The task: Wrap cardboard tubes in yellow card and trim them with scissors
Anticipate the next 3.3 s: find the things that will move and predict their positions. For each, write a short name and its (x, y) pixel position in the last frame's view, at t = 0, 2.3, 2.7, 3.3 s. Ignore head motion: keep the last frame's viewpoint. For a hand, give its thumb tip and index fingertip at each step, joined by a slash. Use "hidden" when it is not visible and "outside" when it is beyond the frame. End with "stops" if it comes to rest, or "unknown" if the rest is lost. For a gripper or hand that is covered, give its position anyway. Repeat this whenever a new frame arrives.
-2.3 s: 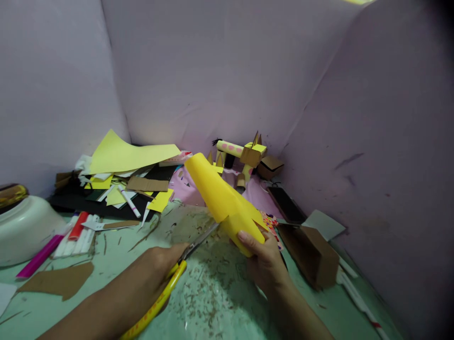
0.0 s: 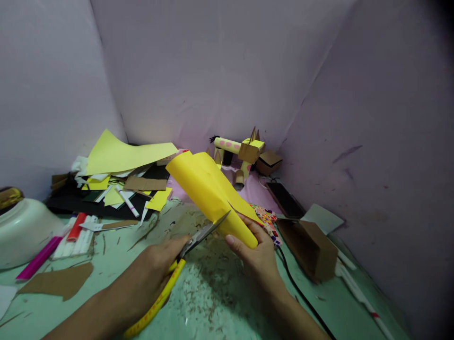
bright yellow card sheet: (211, 194) (239, 175) (236, 175) (234, 179)
right hand: (224, 235)/(231, 217) (234, 234)/(233, 208) (235, 231)/(234, 208) (232, 232)/(234, 221)

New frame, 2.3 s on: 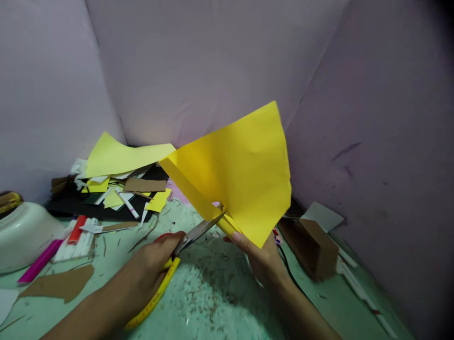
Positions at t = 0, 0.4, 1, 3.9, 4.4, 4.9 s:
red and yellow handled scissors: hidden (176, 254) (178, 252) hidden hidden (161, 235)
bright yellow card sheet: (238, 175) (234, 175) (232, 179) (168, 269) (133, 232) (115, 212)
right hand: (233, 234)/(233, 208) (234, 231)/(233, 207) (231, 232)/(234, 221) (228, 242)/(236, 222) (249, 216)/(228, 219) (235, 218)/(219, 225)

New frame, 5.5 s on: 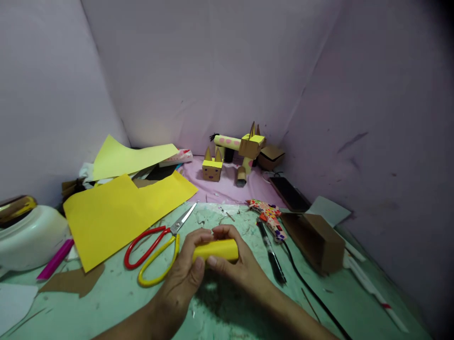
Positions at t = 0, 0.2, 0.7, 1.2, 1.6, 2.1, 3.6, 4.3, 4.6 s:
cardboard tube wrapped in yellow card: (216, 251) (212, 249) (226, 259) (219, 254) (210, 246) (215, 260) (220, 236) (206, 254) (208, 272)
left hand: (201, 253)/(210, 238) (199, 243)/(203, 237) (217, 266)/(220, 235) (218, 268)/(212, 228) (204, 259)/(208, 228) (194, 268)/(220, 237) (206, 252)/(194, 213) (211, 276)/(208, 232) (212, 294)/(223, 253)
right hand: (208, 261)/(214, 235) (206, 279)/(214, 225) (202, 296)/(211, 253) (199, 280)/(208, 235) (229, 247)/(224, 223) (226, 253)/(222, 248) (227, 250)/(232, 224) (214, 244)/(203, 241) (209, 316)/(199, 234)

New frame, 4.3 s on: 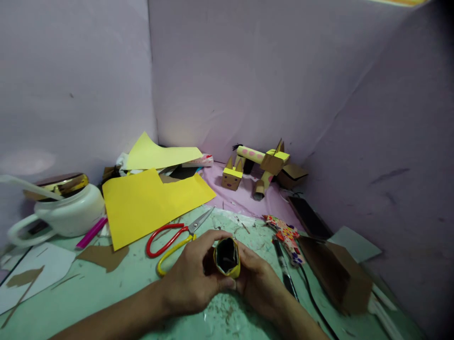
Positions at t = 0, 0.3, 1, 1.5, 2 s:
red and yellow handled scissors: (182, 236) (182, 236) (188, 230) (191, 231) (208, 262)
cardboard tube wrapped in yellow card: (226, 258) (230, 275) (239, 256) (251, 259) (256, 264)
left hand: (230, 281)/(230, 237) (233, 298)/(246, 261) (171, 247)/(185, 229) (197, 235)/(200, 226) (193, 255)/(219, 242)
right hand: (237, 250)/(223, 245) (232, 318)/(220, 237) (224, 272)/(228, 248) (242, 276)/(237, 254) (245, 287)/(237, 260)

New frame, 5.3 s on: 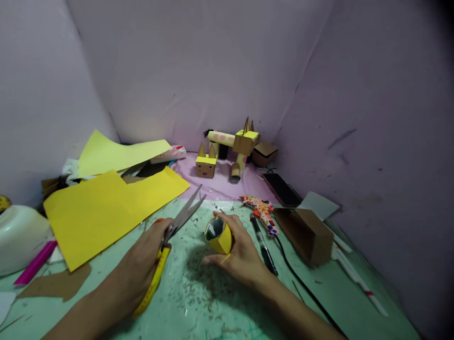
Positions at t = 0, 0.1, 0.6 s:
right hand: (202, 262)/(211, 218) (202, 261)/(213, 227) (199, 262)/(212, 236)

